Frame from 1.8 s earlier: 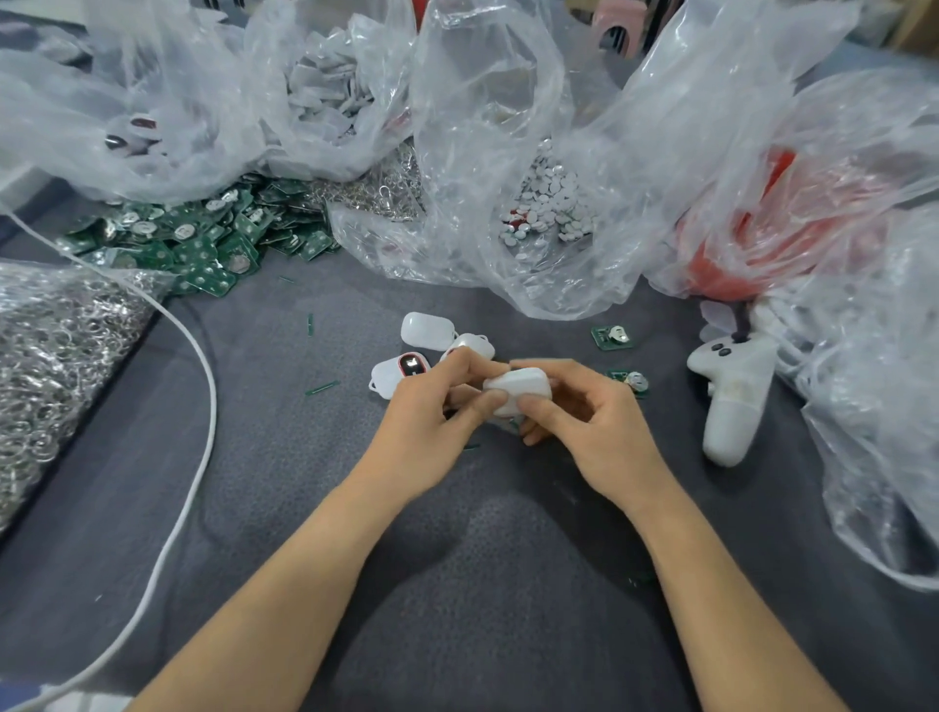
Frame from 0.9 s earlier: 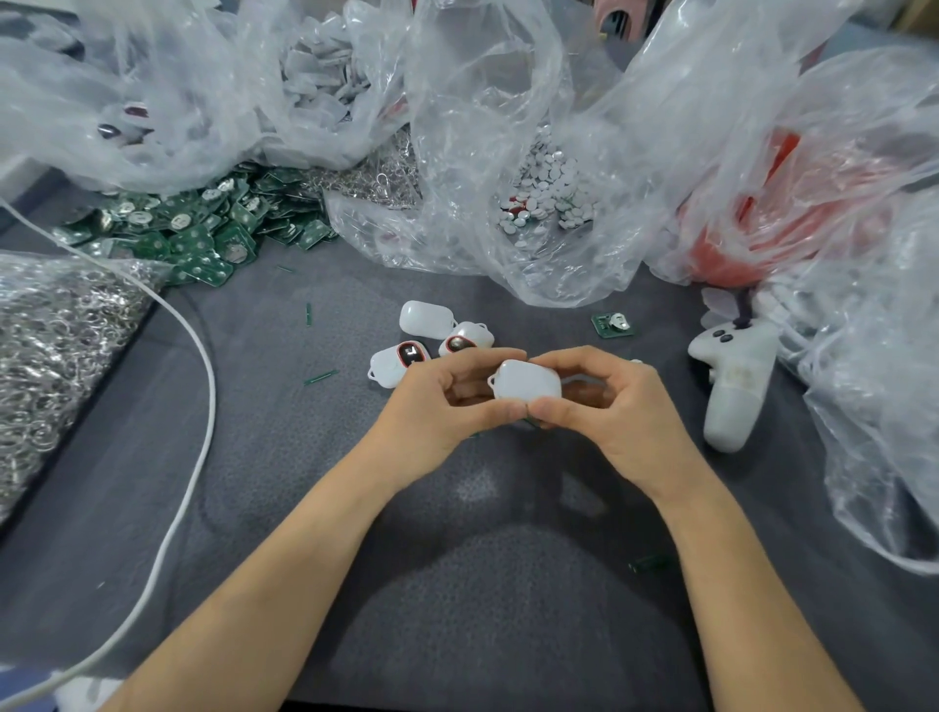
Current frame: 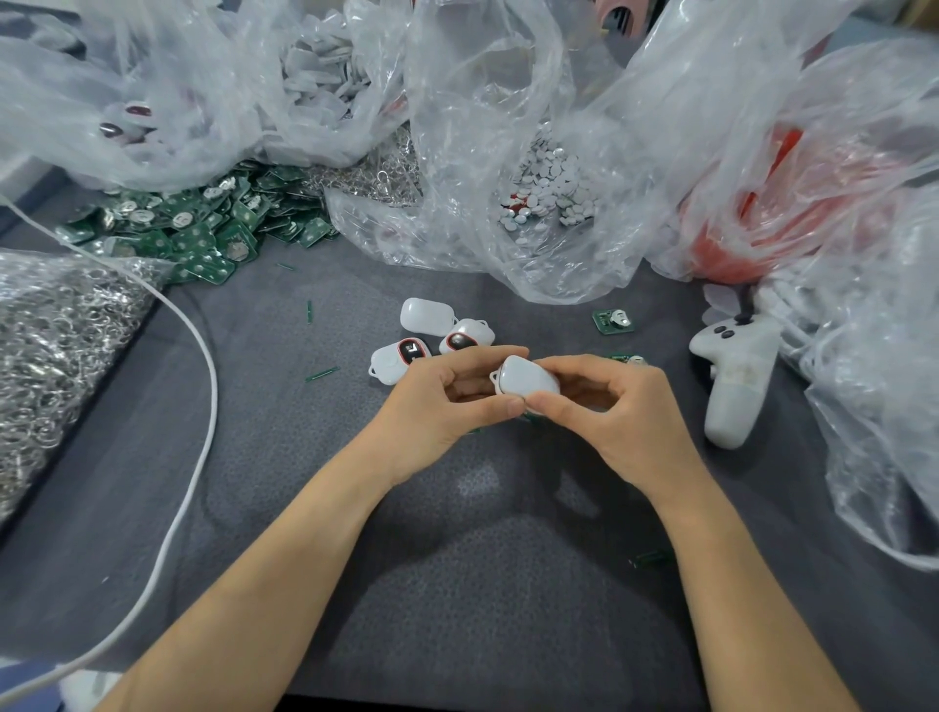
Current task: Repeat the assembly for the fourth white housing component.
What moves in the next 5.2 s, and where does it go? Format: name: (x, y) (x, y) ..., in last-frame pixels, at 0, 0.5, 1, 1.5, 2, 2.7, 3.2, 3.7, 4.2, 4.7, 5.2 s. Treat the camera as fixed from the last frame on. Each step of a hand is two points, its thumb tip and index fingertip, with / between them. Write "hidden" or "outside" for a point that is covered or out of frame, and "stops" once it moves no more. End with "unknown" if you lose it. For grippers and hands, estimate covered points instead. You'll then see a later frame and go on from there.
white key fob with red-rimmed black window: (527, 379) (528, 386) (524, 389) (518, 395) (516, 386) (523, 372) (513, 373) (520, 376) (503, 395) (518, 399) (523, 386)
left hand: (518, 406)/(528, 350) (521, 412)/(531, 355) (519, 394)/(533, 354) (502, 377)/(517, 378) (511, 374)/(520, 375) (512, 381)/(534, 359) (501, 378)/(510, 374) (512, 386)/(513, 379) (512, 376)/(505, 386) (505, 389)/(500, 400) (511, 372)/(513, 383)
right hand: (527, 398)/(528, 368) (530, 402)/(526, 367) (545, 373)/(529, 375) (532, 382)/(527, 384) (525, 377)/(521, 372) (544, 351)/(526, 351) (523, 374)/(522, 346) (527, 373)/(525, 361) (511, 391)/(506, 378) (526, 372)/(523, 364) (546, 364)/(522, 351)

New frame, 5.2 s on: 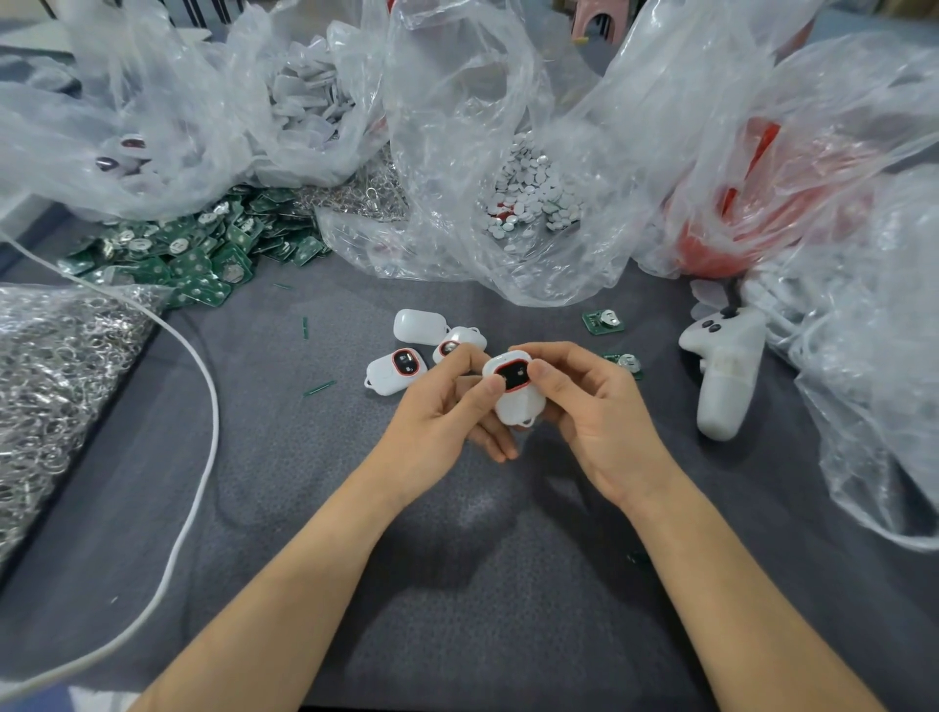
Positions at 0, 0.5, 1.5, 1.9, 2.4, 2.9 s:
white key fob with red-rimmed black window: (514, 389) (507, 381) (511, 390) (509, 387) (392, 365) (436, 391)
left hand: (501, 376)/(504, 387) (492, 367)/(496, 382) (536, 405)/(517, 389) (530, 397)/(516, 382) (386, 365)/(406, 354) (380, 272)/(388, 274)
right hand: (535, 367)/(512, 355) (522, 367)/(508, 351) (519, 384)/(510, 370) (515, 380)/(506, 364) (495, 386)/(489, 378) (495, 394)/(489, 389)

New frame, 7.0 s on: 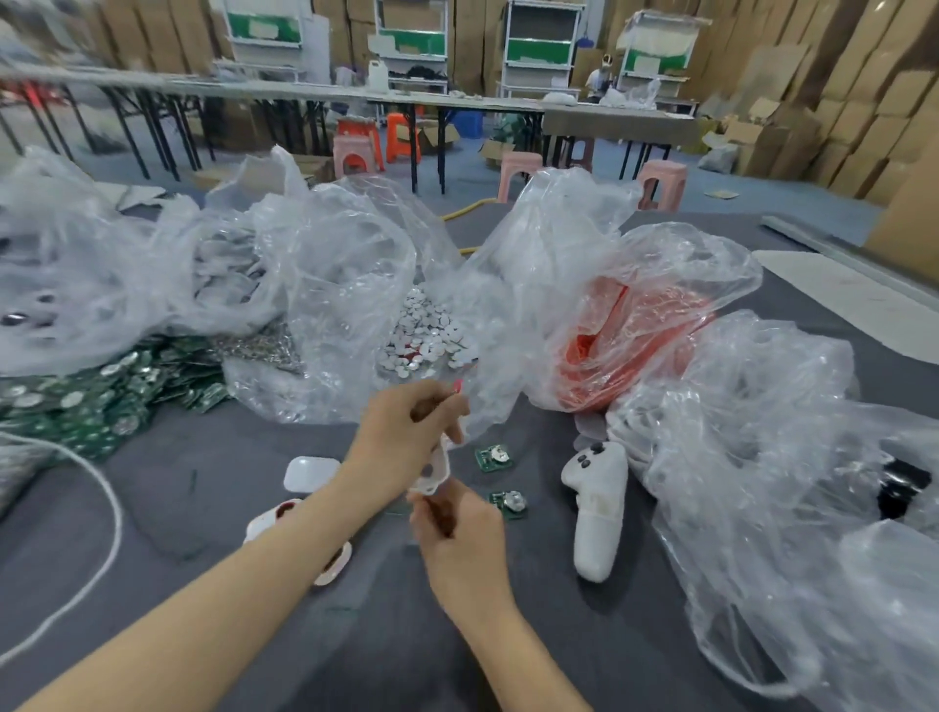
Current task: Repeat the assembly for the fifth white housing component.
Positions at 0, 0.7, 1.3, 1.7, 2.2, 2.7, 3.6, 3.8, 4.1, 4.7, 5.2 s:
white housing shell with two holes: (431, 470) (339, 661) (351, 624) (348, 629) (374, 596) stops
red oval trim ring: (456, 389) (378, 584) (387, 576) (394, 572) (387, 585) stops
left hand: (460, 398)/(463, 419) (370, 563)/(387, 590) (344, 645)/(347, 643) (311, 591)/(313, 608) (391, 614)/(379, 574) (393, 613)/(379, 570) (392, 618)/(381, 566) (390, 620)/(380, 567) (391, 620)/(387, 561) (391, 617)/(380, 578) (385, 621)/(376, 602)
right hand: (436, 484)/(426, 486) (396, 571)/(386, 574) (395, 600)/(398, 599) (403, 584)/(391, 557) (385, 597)/(387, 575) (385, 591)/(383, 565) (379, 593)/(388, 562) (376, 595)/(385, 555) (375, 593)/(385, 553) (391, 594)/(384, 561) (387, 606)/(388, 572)

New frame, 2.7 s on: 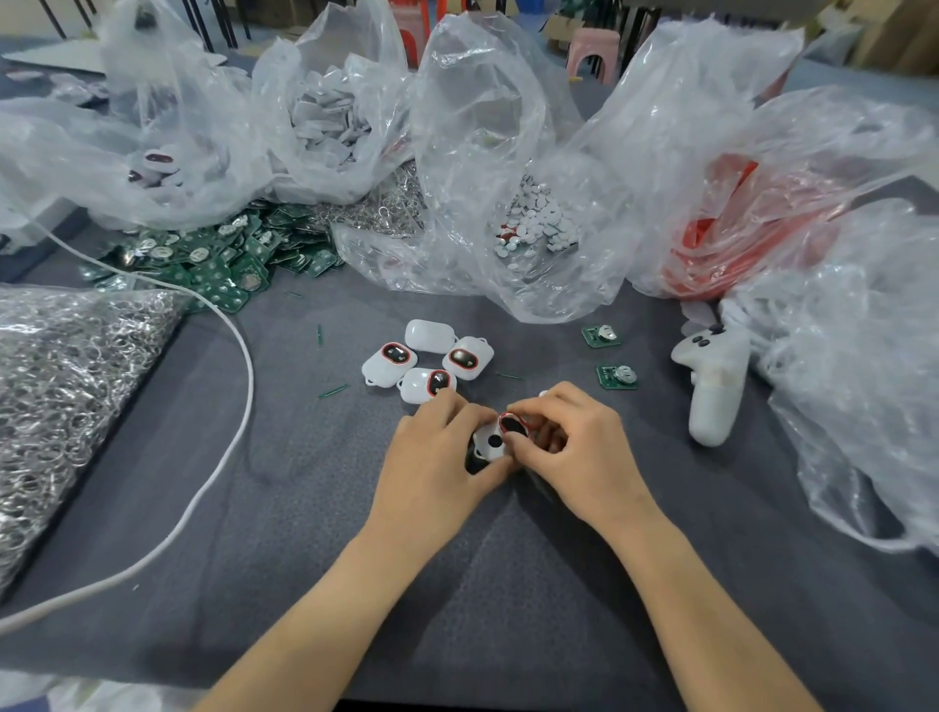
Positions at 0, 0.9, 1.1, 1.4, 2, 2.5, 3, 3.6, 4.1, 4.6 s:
white housing shell with two holes: (494, 439) (493, 439) (492, 439) (491, 439) (492, 438) (492, 441) (508, 437) (510, 437) (589, 433) (575, 430)
red oval trim ring: (512, 426) (511, 426) (510, 426) (509, 426) (509, 429) (512, 426) (515, 428) (516, 430) (597, 424) (590, 421)
left hand: (516, 452)/(499, 418) (516, 456)/(501, 415) (513, 458)/(500, 416) (514, 458)/(509, 411) (516, 455)/(504, 423) (507, 459)/(500, 442) (506, 456)/(507, 442) (508, 463)/(522, 443) (605, 444)/(610, 396) (586, 439)/(603, 417)
right hand: (506, 435)/(505, 414) (503, 436)/(509, 412) (500, 437)/(506, 406) (500, 434)/(504, 404) (513, 437)/(504, 411) (508, 447)/(509, 420) (523, 431)/(524, 418) (510, 414)/(521, 415) (700, 386)/(692, 378) outside

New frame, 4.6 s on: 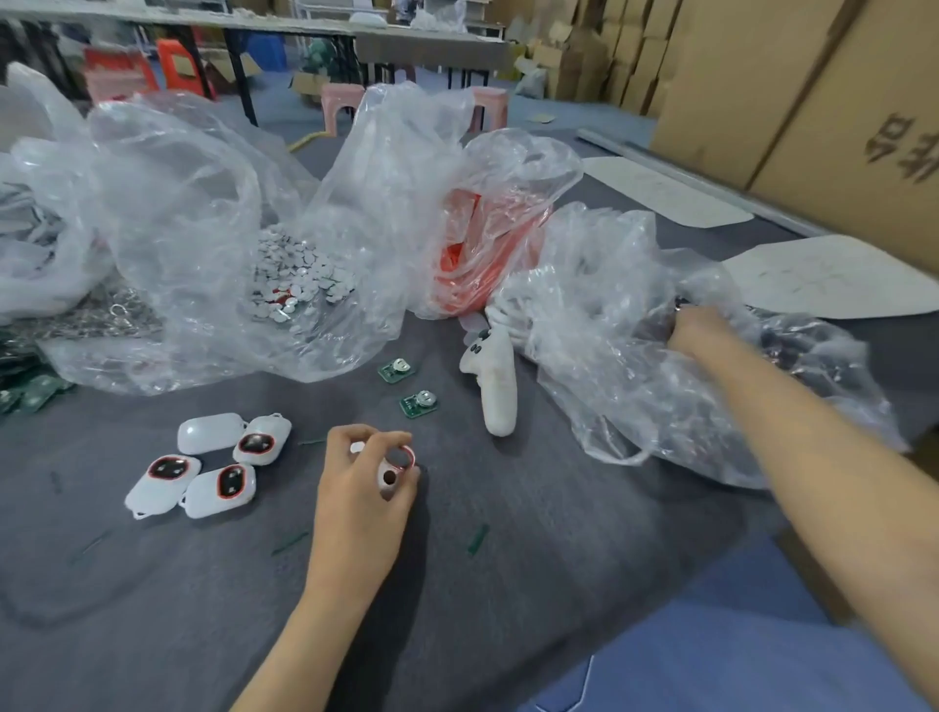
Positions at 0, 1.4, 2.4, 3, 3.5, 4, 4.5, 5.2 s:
white housing shell with two holes: (393, 470) (356, 462) (362, 498) (366, 495) (367, 499) (373, 500) (370, 501) (379, 490)
red oval trim ring: (402, 457) (362, 457) hidden hidden hidden hidden hidden hidden
black oval lens insert: hidden (385, 448) (375, 478) (378, 485) (380, 490) (385, 491) (382, 493) (380, 477)
left hand: (406, 473)/(411, 448) (360, 469)/(351, 438) (390, 506)/(362, 456) (392, 512)/(373, 452) (394, 516)/(376, 453) (402, 516)/(384, 454) (401, 515)/(385, 462) (365, 485)/(369, 472)
right hand: (676, 340)/(682, 330) (392, 445)/(382, 427) (379, 475)/(378, 468) (375, 481)/(387, 458) (375, 485)/(379, 464) (378, 481)/(387, 449) (377, 483)/(384, 459) (372, 473)/(372, 449)

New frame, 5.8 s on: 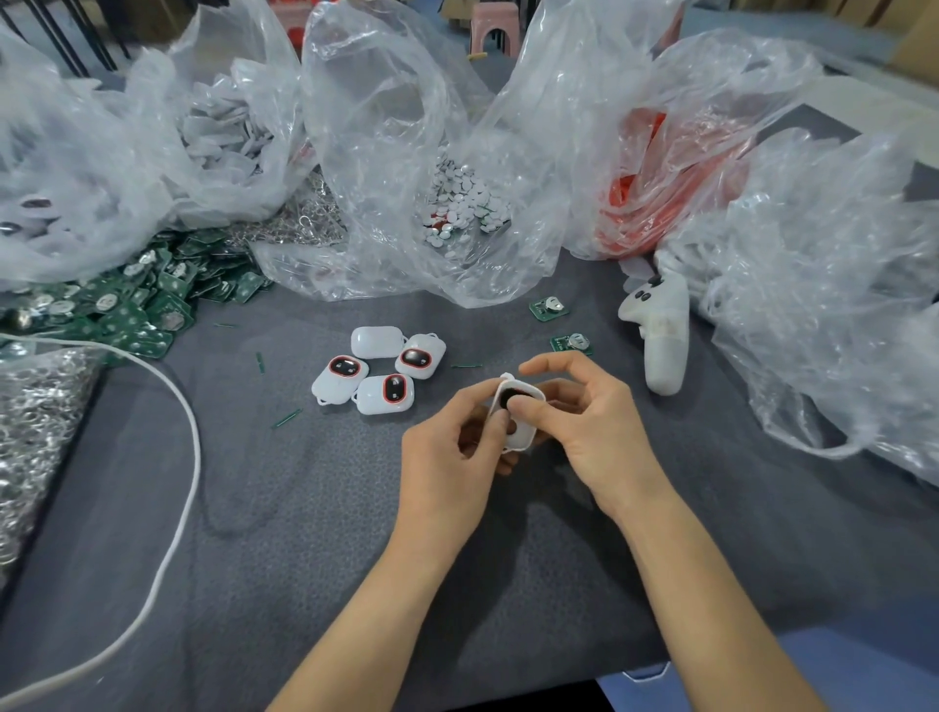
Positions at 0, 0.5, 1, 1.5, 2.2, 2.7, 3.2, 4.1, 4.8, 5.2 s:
white housing shell with two holes: (516, 415) (520, 422) (519, 427) (510, 424) (502, 427) (477, 404) (443, 378) (441, 378) (447, 380) (450, 380)
black oval lens insert: (515, 402) (522, 409) (521, 415) (510, 409) (504, 411) (476, 389) (439, 367) (429, 368) (434, 375) (437, 382)
small white round button: hidden hidden hidden hidden hidden hidden hidden (474, 284) (488, 371) (475, 379)
left hand: (503, 412)/(517, 383) (503, 417)/(519, 393) (500, 417)/(519, 399) (507, 414)/(522, 409) (497, 416)/(504, 407) (472, 402)/(487, 383) (437, 373)/(439, 369) (430, 367)/(437, 358) (435, 371)/(428, 363) (440, 377)/(435, 368)
right hand: (507, 402)/(519, 373) (516, 411)/(512, 394) (509, 410)/(498, 409) (516, 409)/(500, 400) (511, 421)/(504, 410) (488, 394)/(481, 381) (482, 232)/(460, 234) (475, 292)/(476, 279) (488, 374)/(490, 360) (474, 383)/(476, 375)

